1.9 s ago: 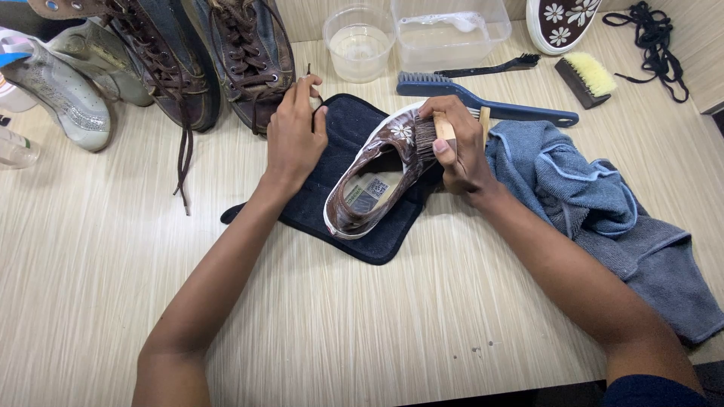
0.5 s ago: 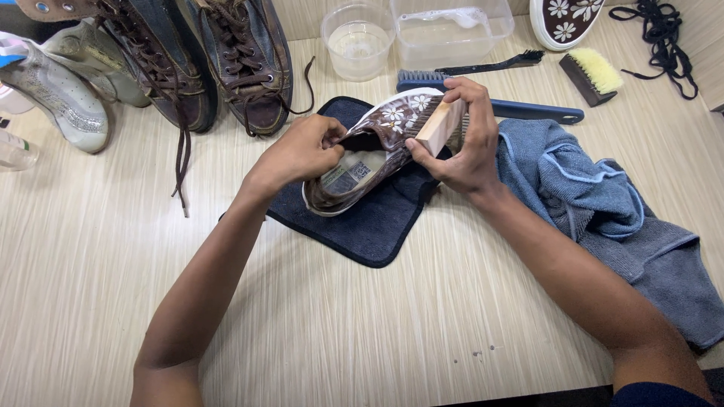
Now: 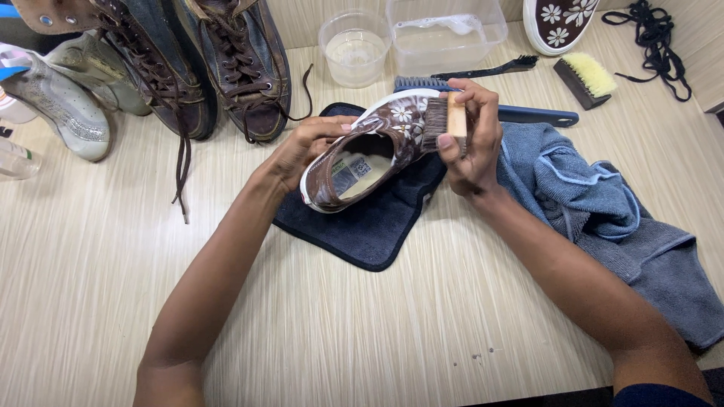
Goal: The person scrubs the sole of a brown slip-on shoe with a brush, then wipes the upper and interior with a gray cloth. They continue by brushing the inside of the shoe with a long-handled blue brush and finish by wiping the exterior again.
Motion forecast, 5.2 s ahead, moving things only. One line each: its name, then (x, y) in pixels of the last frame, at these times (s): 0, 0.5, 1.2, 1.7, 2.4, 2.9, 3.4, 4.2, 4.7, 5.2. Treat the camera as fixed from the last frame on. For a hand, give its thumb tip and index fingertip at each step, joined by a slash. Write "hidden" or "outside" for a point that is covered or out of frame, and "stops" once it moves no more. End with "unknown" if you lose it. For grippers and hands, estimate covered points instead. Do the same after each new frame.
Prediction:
brown floral slip-on shoe: (379, 149) (396, 153) (384, 151) (399, 143) (387, 160) (385, 157) (390, 152) (385, 140) (382, 163) (389, 165)
wooden brush with dark bristles: (447, 123) (451, 119) (379, 140) (422, 123) (382, 151) (402, 104) (435, 97) (489, 86) (492, 86) (507, 95)
left hand: (349, 131)/(366, 122) (382, 157)/(397, 112) (373, 152)/(385, 107) (381, 183)/(394, 105) (378, 153)/(393, 111) (376, 140)/(392, 106) (374, 140)/(390, 107) (337, 145)/(370, 113) (338, 162)/(355, 162) (358, 190)/(375, 138)
right hand: (438, 138)/(459, 105) (438, 134)/(470, 102) (384, 156)/(413, 121) (413, 149)/(444, 115) (378, 181)/(401, 144) (405, 114)/(439, 85) (417, 111)/(468, 74) (548, 72)/(538, 70) (539, 73)/(522, 69) (551, 91)/(559, 91)

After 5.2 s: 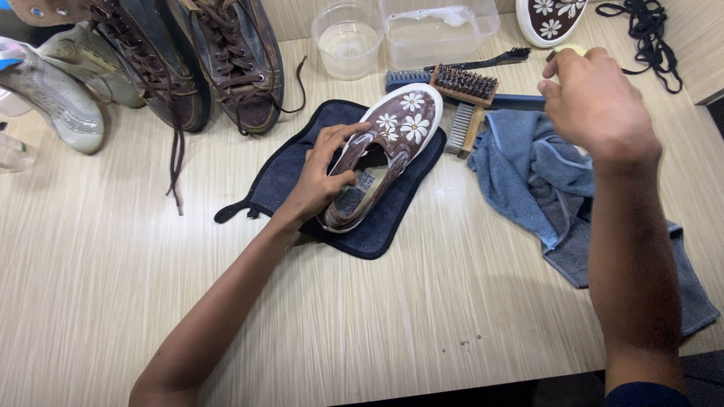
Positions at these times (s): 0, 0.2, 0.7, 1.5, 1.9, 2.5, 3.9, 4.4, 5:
brown floral slip-on shoe: (382, 156) (403, 165) (393, 167) (393, 167) (385, 171) (381, 163) (372, 189) (372, 173) (368, 160)
gray cloth: (645, 266) (645, 266) (678, 253) (625, 96) (457, 95) (479, 112) (420, 142) (382, 108) (401, 148)
left hand: (352, 181)/(369, 129) (378, 185)/(391, 141) (544, 196)/(565, 152) (424, 131)/(400, 91) (369, 156)/(382, 138) (369, 164)/(375, 120) (364, 130)/(389, 120) (353, 121)/(381, 135) (356, 119)/(360, 91)
right hand: (544, 82)/(552, 82) (555, 132)/(563, 132) (605, 228)/(618, 200) (489, 25)/outside outside (478, 66)/(470, 17) (415, 84)/(449, 112) (520, 47)/(488, 24) (409, 188)/(383, 149)

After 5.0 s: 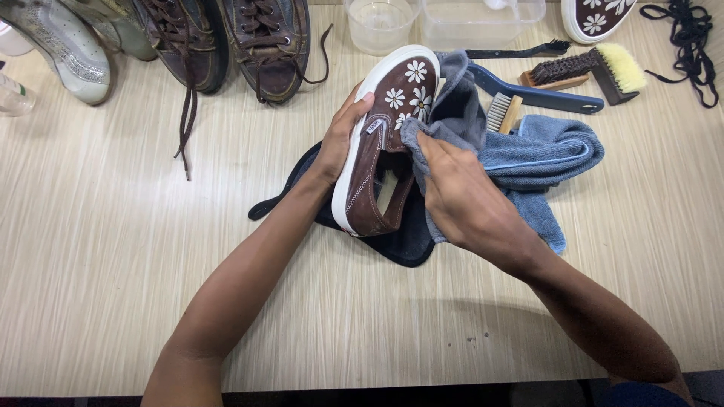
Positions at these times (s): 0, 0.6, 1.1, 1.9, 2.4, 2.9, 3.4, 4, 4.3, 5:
brown floral slip-on shoe: (385, 141) (392, 125) (386, 133) (386, 136) (386, 135) (386, 133) (385, 145) (388, 147) (393, 157) (398, 161)
gray cloth: (447, 127) (405, 147) (423, 151) (431, 175) (425, 164) (420, 167) (436, 122) (449, 168) (461, 136) (462, 175)
left hand: (377, 95)/(383, 66) (359, 93)/(368, 74) (374, 91)/(384, 64) (367, 91)/(387, 74) (368, 91)/(391, 77) (362, 89)/(386, 74) (367, 93)/(391, 81) (388, 110)/(391, 77) (393, 114)/(399, 79) (396, 117)/(402, 88)
right hand: (427, 175)/(403, 131) (373, 190)/(365, 159) (385, 184)/(389, 129) (383, 195)/(387, 156) (373, 153)/(374, 130) (369, 174)/(359, 152) (422, 124)/(410, 88) (437, 150)/(413, 126) (450, 104)/(444, 63) (443, 162)/(410, 143)

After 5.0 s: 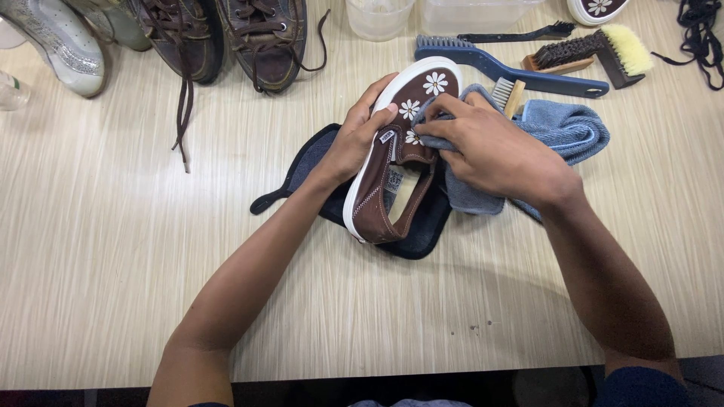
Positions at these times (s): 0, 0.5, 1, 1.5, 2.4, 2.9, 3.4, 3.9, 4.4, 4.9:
brown floral slip-on shoe: (398, 150) (400, 149) (402, 143) (402, 144) (392, 139) (392, 139) (364, 124) (371, 129) (360, 122) (353, 133)
gray cloth: (464, 164) (485, 169) (469, 133) (465, 139) (447, 164) (471, 172) (418, 123) (454, 119) (463, 120) (450, 114)
left hand: (395, 105)/(401, 75) (403, 145)/(419, 89) (393, 128)/(415, 126) (396, 118)/(413, 123) (392, 123)/(408, 125) (385, 113)/(402, 131) (349, 137)/(359, 131) (394, 158)/(403, 92) (400, 142)/(368, 89) (381, 87)/(360, 111)
right hand: (444, 150)/(411, 132) (437, 169)/(427, 133) (453, 81)/(449, 53) (437, 103)/(417, 86) (434, 136)/(417, 109) (443, 136)/(418, 128) (403, 231)/(387, 104) (436, 182)/(417, 115) (442, 95)/(440, 55) (428, 137)/(426, 97)

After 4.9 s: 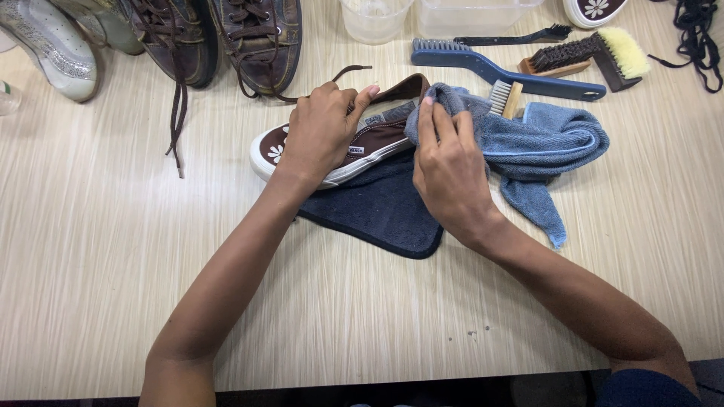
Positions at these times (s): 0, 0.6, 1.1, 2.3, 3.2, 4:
brown floral slip-on shoe: (348, 138) (348, 131) (354, 126) (360, 137) (365, 131) (383, 139)
gray cloth: (447, 119) (444, 121) (420, 151) (505, 170) (541, 189) (553, 208)
left hand: (377, 91)/(356, 115) (368, 84)/(352, 113) (373, 86)/(361, 103) (417, 140)/(388, 125) (425, 165)/(386, 143) (426, 171)/(379, 142)
right hand: (425, 141)/(422, 101) (426, 141)/(403, 115) (382, 180)/(355, 168) (444, 90)/(450, 63) (579, 151)/(538, 167) (492, 71)/(488, 90)

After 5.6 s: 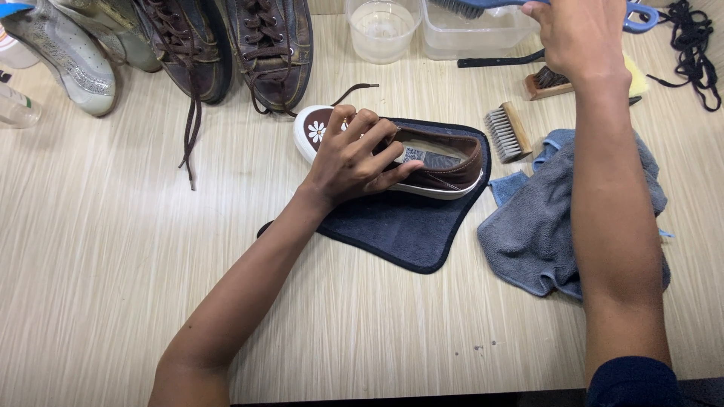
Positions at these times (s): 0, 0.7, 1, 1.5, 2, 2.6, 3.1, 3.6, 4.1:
long-handled blue brush: hidden hidden (528, 119) (498, 131) (475, 132) (470, 140) (435, 142) (448, 133) (452, 115)
left hand: (425, 162)/(393, 149) (411, 148)/(388, 144) (408, 157)/(389, 137) (399, 158)/(390, 140) (367, 154)/(371, 114) (345, 118)/(358, 108) (344, 110)/(358, 116) (336, 104)/(351, 115) (334, 100)/(335, 131)

